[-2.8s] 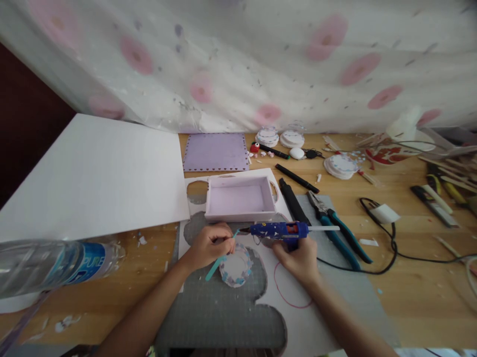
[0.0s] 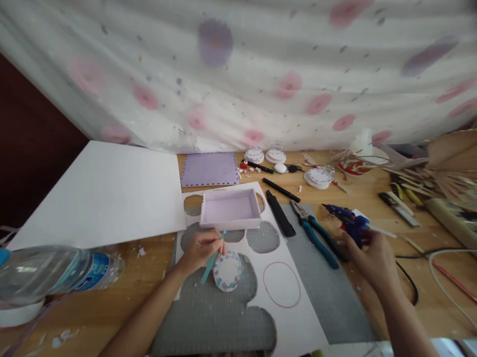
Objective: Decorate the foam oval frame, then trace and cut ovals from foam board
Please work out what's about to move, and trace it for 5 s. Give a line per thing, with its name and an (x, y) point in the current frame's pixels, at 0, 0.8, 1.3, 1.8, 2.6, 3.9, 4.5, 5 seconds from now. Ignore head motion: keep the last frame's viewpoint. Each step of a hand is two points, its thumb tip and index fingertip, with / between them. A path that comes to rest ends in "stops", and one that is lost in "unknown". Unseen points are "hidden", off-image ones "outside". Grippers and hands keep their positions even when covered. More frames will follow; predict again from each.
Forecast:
teal tweezers: (212, 261) (228, 273) (260, 238) (277, 238) (263, 239) (260, 243) stops
foam oval frame with blue and pink beads: (227, 271) (227, 271) (229, 273) (228, 246) (226, 250) (227, 249) (227, 249) (226, 259)
left hand: (221, 242)/(219, 256) (226, 243)/(230, 258) (238, 289)/(228, 252) (235, 256)/(231, 235) (235, 259)/(233, 237) (236, 260)/(232, 238) (235, 260)/(231, 238) (233, 276)/(231, 249)
right hand: (343, 235)/(360, 240) (231, 263)/(229, 267) (246, 232)/(253, 236) (267, 230)/(274, 235) (252, 233)/(260, 239) (250, 238)/(258, 243) (250, 236)/(259, 241) (249, 241)/(257, 245)

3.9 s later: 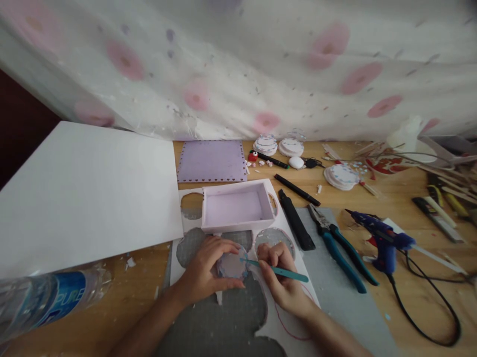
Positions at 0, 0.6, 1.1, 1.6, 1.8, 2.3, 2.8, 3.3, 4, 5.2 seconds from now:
teal tweezers: (277, 270) (279, 269) (278, 273) (278, 272) (278, 271) (278, 271) (280, 270) (299, 259) (302, 250) (297, 257)
foam oval frame with blue and pink beads: (232, 265) (232, 266) (232, 282) (231, 283) (232, 282) (232, 282) (232, 282) (235, 281) stops
lilac foam tray with handles: (237, 208) (237, 208) (237, 208) (237, 208) (237, 208) (237, 208) (237, 208) (237, 208) (241, 219) (239, 214)
left hand: (245, 289)/(239, 257) (244, 288)/(238, 256) (243, 314)/(239, 274) (243, 317)/(239, 275) (243, 315)/(239, 273) (244, 317)/(240, 273) (243, 315)/(240, 273) (238, 329)/(244, 255) (230, 270)/(230, 251) (226, 263)/(230, 235)
right hand: (264, 261)/(274, 269) (265, 259)/(276, 267) (264, 268)/(274, 272) (263, 267)/(273, 269) (263, 267)/(274, 269) (264, 266)/(274, 268) (265, 265)/(275, 267) (288, 249)/(286, 256) (281, 246)/(282, 244) (281, 251)/(298, 261)

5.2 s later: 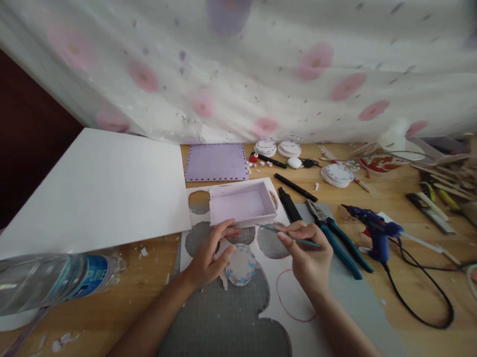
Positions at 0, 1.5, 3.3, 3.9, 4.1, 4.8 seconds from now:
blue hot glue gun: (376, 226) (376, 226) hidden (289, 243) (286, 244) (285, 244)
teal tweezers: (294, 238) (275, 249) (223, 272) (225, 285) stops
left hand: (231, 247)/(234, 222) (233, 240)/(239, 242) (228, 249)/(227, 263) (233, 260)/(219, 272) stops
right hand: (279, 234)/(294, 241) (259, 245)/(271, 250) unknown

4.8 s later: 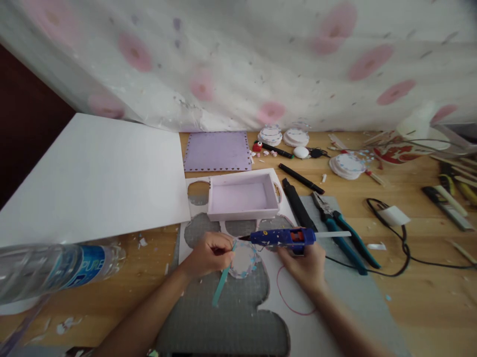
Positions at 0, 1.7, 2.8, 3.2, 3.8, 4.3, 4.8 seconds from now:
blue hot glue gun: (287, 238) (384, 217) stops
teal tweezers: (223, 278) (222, 274) (294, 242) (286, 247) (282, 246) stops
left hand: (232, 254)/(220, 267) (228, 248)/(226, 263) (252, 282)/(248, 246) (250, 284)/(238, 247) (250, 278)/(240, 249) (249, 275)/(241, 248) (247, 272)/(241, 247)

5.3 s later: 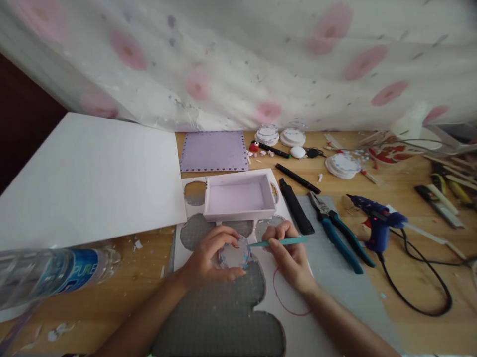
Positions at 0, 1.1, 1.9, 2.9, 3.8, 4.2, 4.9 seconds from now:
teal tweezers: (280, 242) (275, 243) (276, 242) (307, 229) (301, 236) (299, 239) (273, 247)
lilac foam tray with handles: (239, 197) (239, 197) (239, 197) (240, 198) (243, 208) (240, 201) (238, 199)
left hand: (244, 274)/(239, 249) (232, 248)/(237, 251) (232, 248)/(237, 251) (215, 228)/(217, 219) (215, 240)/(218, 236) (213, 233)/(218, 224) (227, 242)/(231, 240)
right hand: (273, 239)/(280, 242) (266, 241)/(273, 243) (268, 239)/(274, 241) (295, 228)/(300, 226) (274, 223)/(269, 232) (276, 229)/(287, 241) (261, 244)/(274, 254)

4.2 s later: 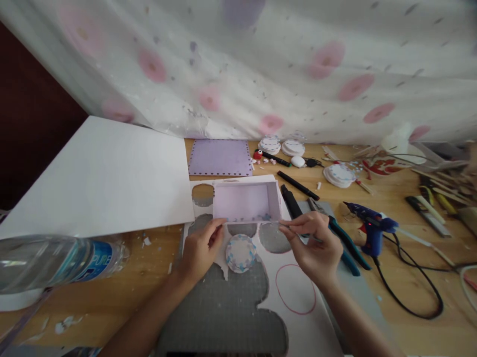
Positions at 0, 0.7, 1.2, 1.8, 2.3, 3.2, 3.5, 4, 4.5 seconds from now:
teal tweezers: (302, 235) (278, 243) (276, 244) (274, 239) (276, 235) (276, 230) (271, 228) (272, 235) (276, 233)
left hand: (221, 231)/(226, 222) (235, 238)/(239, 236) (234, 238)/(237, 240) (234, 239)/(237, 239) (233, 238)/(236, 239) (235, 240)/(238, 241) (236, 241)/(239, 242) (235, 241)/(238, 242) (237, 243)/(240, 237)
right hand: (281, 226)/(291, 236) (267, 240)/(279, 249) (265, 243)/(278, 249) (266, 237)/(278, 240) (269, 237)/(279, 237) (274, 230)/(285, 225) (272, 227)/(279, 224) (270, 234)/(280, 236) (276, 231)/(285, 234)

